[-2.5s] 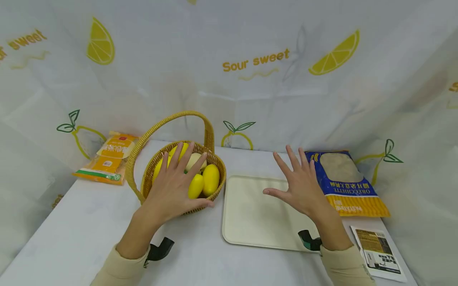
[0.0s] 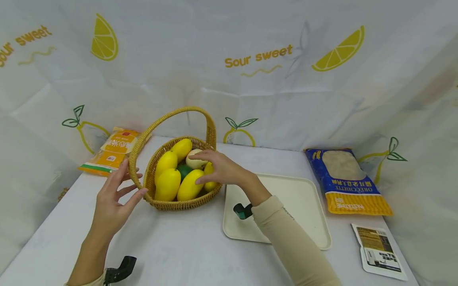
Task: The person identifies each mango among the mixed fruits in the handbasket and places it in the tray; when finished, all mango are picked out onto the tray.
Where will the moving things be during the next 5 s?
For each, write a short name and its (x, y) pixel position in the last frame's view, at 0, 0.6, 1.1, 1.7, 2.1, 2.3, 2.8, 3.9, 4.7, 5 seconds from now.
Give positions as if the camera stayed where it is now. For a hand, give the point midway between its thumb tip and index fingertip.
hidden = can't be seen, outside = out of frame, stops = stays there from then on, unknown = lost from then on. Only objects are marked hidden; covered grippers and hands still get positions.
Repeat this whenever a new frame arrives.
yellow mango: (190, 185) (190, 185) (190, 185) (190, 185) (194, 181) (197, 173) (217, 155) (247, 182) (240, 186) (236, 184)
right hand: (196, 170) (194, 175) (195, 182) (195, 183) (201, 176) (205, 168) (227, 150) (256, 176) (250, 173) (248, 172)

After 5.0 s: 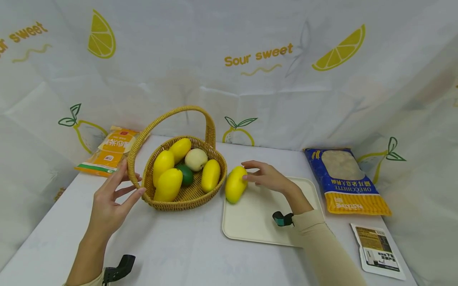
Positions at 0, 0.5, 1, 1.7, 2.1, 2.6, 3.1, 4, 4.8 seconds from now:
right hand: (248, 172) (243, 178) (245, 179) (244, 178) (246, 176) (245, 165) (239, 158) (210, 152) (204, 161)

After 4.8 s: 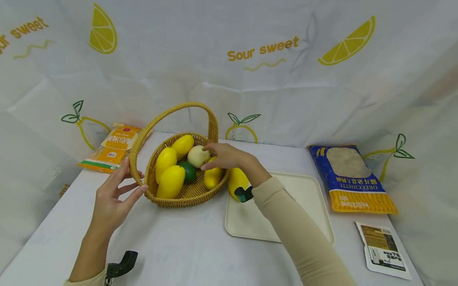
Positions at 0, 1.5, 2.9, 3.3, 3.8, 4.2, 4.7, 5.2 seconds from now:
yellow mango: (213, 174) (208, 178) (206, 179) (206, 177) (206, 165) (221, 159) (242, 160) (260, 168)
right hand: (206, 159) (209, 170) (207, 174) (208, 170) (209, 159) (226, 153) (250, 155) (267, 163)

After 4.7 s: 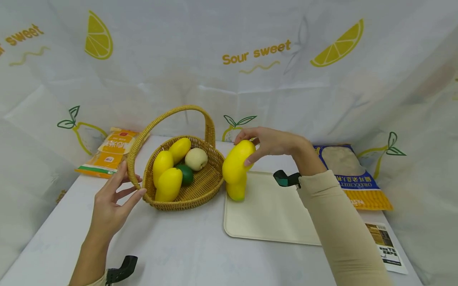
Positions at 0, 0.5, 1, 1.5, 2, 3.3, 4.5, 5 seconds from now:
yellow mango: (238, 161) (255, 168) (262, 181) (262, 184) (258, 182) (255, 182) (259, 180) (259, 180)
right hand: (246, 156) (263, 163) (268, 175) (267, 177) (264, 175) (262, 174) (255, 153) (228, 160)

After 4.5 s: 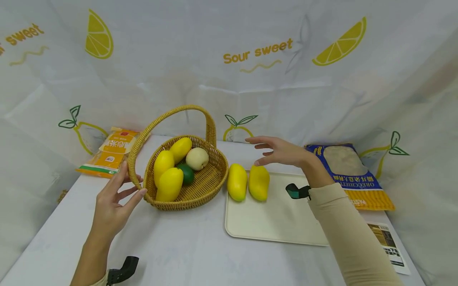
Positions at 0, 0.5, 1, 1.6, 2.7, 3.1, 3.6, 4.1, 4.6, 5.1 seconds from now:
right hand: (256, 152) (229, 160) (212, 165) (189, 165) (168, 175) (168, 180) (168, 185) (170, 185) (169, 185) (174, 175)

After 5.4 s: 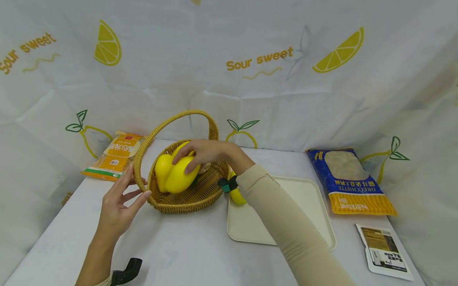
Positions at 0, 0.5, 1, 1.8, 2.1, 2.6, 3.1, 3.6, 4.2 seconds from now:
yellow mango: (182, 175) (203, 165) (236, 155) (282, 164) (287, 179) (286, 194) (282, 189) stops
right hand: (183, 169) (205, 158) (242, 149) (290, 159) (295, 172) (291, 184) (287, 178) stops

